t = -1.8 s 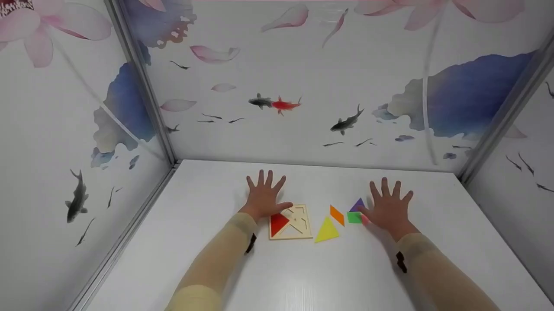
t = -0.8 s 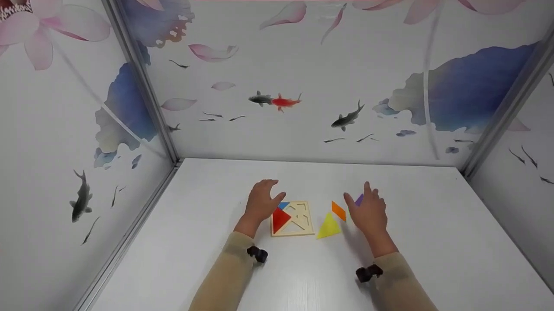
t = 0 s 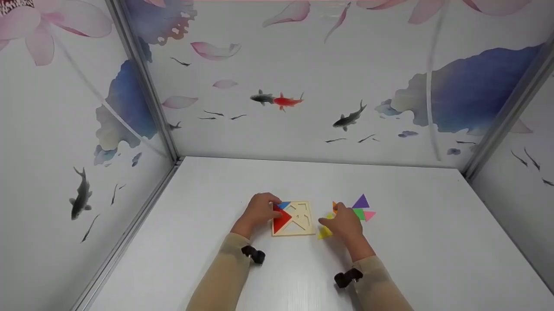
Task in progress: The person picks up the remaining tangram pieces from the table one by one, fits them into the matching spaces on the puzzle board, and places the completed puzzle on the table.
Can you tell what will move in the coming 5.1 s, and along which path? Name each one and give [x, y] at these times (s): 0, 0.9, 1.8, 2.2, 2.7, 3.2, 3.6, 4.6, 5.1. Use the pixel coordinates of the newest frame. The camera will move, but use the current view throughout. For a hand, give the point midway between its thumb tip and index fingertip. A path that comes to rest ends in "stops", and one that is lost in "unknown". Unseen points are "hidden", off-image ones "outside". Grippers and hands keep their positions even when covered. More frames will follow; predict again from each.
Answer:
large yellow triangle piece: [326, 230] [330, 224] [330, 226] [331, 226] [334, 226] [333, 222] [333, 221] [319, 219] [314, 221]
right hand: [331, 215] [336, 222] [336, 229] [336, 229] [340, 226] [343, 220] [344, 214] [330, 210] [323, 213]

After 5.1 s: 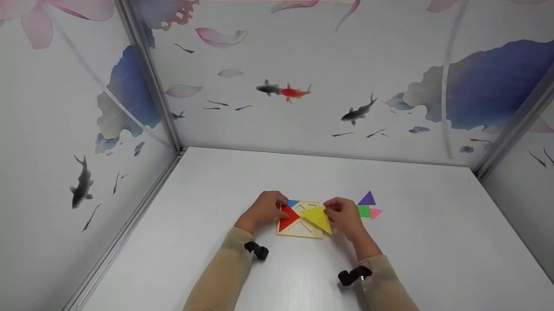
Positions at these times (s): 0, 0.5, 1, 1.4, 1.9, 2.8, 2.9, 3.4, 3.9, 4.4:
large yellow triangle piece: [319, 218] [315, 219] [311, 222] [307, 223] [303, 225] [298, 228] stops
right hand: [328, 209] [325, 209] [319, 210] [316, 211] [311, 212] [305, 215] stops

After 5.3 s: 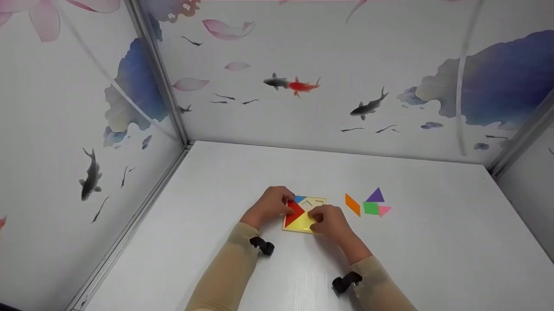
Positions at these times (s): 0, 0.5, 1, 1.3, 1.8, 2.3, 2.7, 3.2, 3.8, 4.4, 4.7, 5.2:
right hand: [313, 221] [313, 225] [313, 225] [313, 224] [315, 226] [316, 225] [322, 216] [343, 203] [350, 206] [352, 211] stops

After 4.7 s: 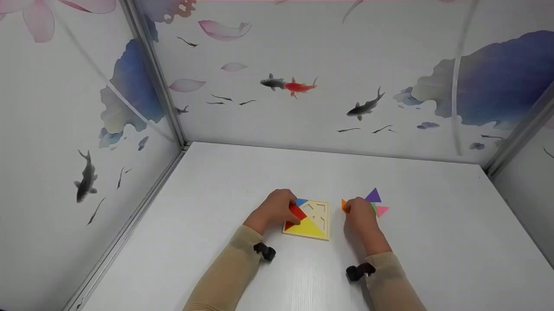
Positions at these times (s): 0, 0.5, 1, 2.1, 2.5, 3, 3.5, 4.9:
orange parallelogram piece: [345, 206] [346, 208] [346, 209] [350, 208] [351, 207] [347, 207] [347, 207] [334, 211]
right hand: [351, 212] [352, 214] [352, 215] [353, 213] [359, 211] [354, 208] [352, 205] [340, 209]

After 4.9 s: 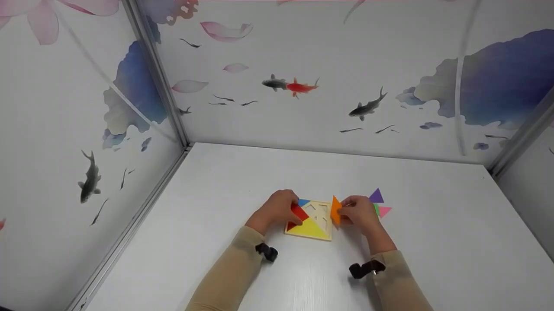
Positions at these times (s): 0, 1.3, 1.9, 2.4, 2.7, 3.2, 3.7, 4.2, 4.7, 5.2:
orange parallelogram piece: [336, 212] [327, 216] [325, 219] stops
right hand: [342, 209] [332, 213] [331, 217] stops

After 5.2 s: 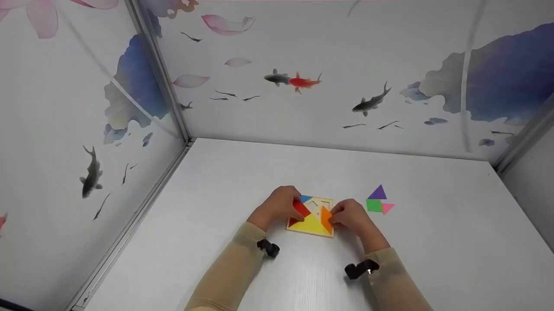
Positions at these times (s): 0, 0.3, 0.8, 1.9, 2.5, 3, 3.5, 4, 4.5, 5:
right hand: [333, 218] [333, 218] [333, 218] [334, 218] [333, 217] [334, 215] [347, 205] [366, 202] [373, 201] [377, 202]

